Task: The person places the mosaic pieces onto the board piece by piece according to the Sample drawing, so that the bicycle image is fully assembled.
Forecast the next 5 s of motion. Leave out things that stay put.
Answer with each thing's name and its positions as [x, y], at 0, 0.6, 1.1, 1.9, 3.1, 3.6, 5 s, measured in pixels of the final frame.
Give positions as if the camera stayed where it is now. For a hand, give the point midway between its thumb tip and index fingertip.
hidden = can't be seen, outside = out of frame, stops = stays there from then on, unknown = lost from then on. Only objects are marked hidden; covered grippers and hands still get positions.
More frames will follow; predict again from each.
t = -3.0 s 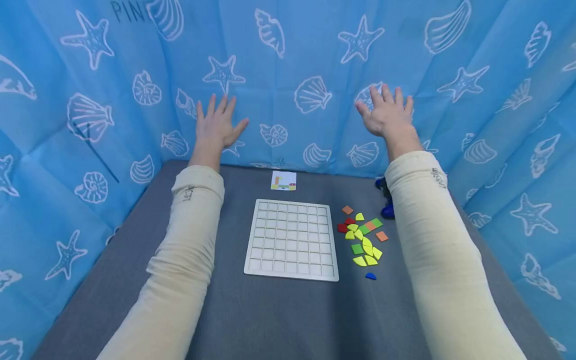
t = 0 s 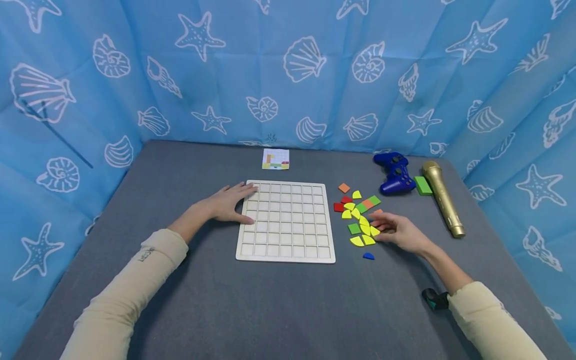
yellow quarter-circle tile: [374, 232] [380, 231] [374, 212] [340, 203] [295, 201] [285, 201] [275, 206]
right hand: [377, 226] [378, 228] [375, 214] [341, 203] [300, 199] [290, 201] [280, 203]

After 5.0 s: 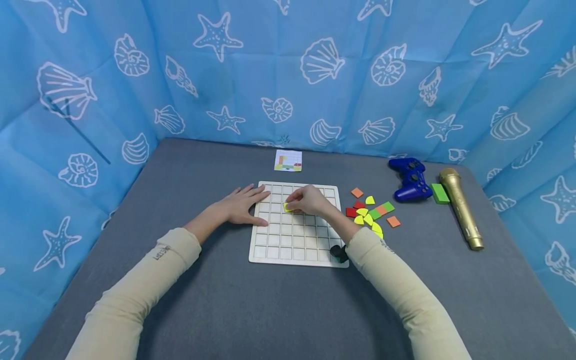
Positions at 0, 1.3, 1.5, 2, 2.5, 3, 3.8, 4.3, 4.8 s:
right hand: [292, 205] [293, 200] [297, 197] [333, 178] [374, 181] [393, 189] [394, 199] [396, 208] [395, 218]

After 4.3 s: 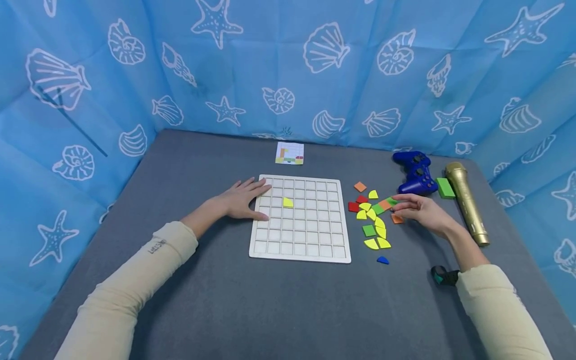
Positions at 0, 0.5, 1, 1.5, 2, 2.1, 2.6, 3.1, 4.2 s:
orange square tile: [397, 219] [397, 219] [400, 219] [402, 211] [391, 205] [386, 204] [357, 200] [321, 198] [283, 201]
right hand: [400, 204] [399, 214] [400, 215] [403, 210] [393, 202] [389, 201] [365, 197] [329, 196] [288, 197]

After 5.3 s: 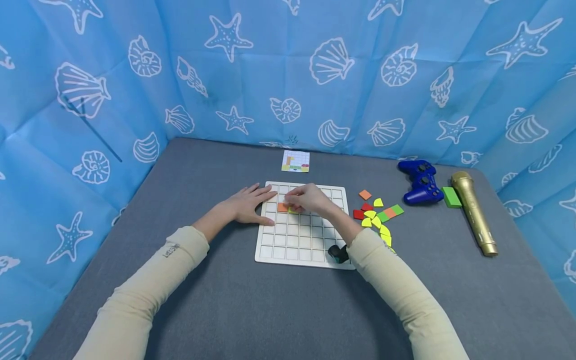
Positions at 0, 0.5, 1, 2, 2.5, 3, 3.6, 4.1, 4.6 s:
orange square tile: [364, 195] [364, 195] [364, 195] [364, 195] [364, 194] [366, 192] [364, 189] [350, 196] [334, 200]
right hand: [290, 199] [298, 194] [339, 184] [374, 179] [368, 188] [367, 190] [368, 185] [357, 192] [341, 197]

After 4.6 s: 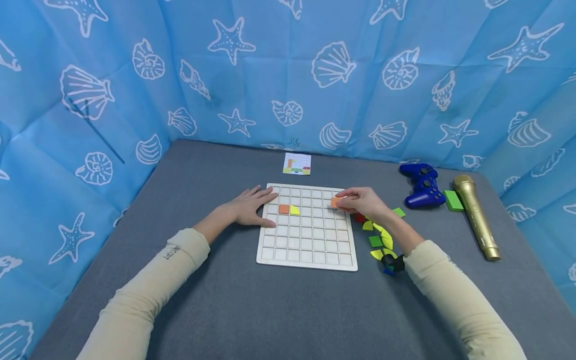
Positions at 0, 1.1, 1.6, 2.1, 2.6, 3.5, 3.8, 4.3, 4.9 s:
orange square tile: [336, 202] [297, 217] [287, 218] stops
right hand: [343, 200] [304, 215] [293, 216] [291, 216] [291, 214] [339, 199] [367, 198] [403, 206] [408, 207]

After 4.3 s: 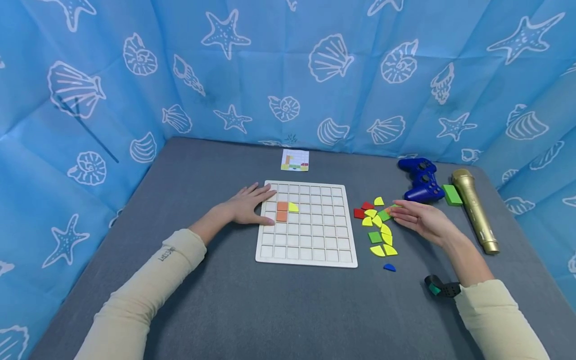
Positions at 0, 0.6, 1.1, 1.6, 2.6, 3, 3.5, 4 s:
orange square tile: [390, 211] [390, 211] [391, 209] [390, 207] [390, 205] [393, 204] [386, 204] [363, 208]
right hand: [402, 202] [407, 203] [398, 206] [394, 205] [390, 203] [392, 202] [389, 200] [370, 205]

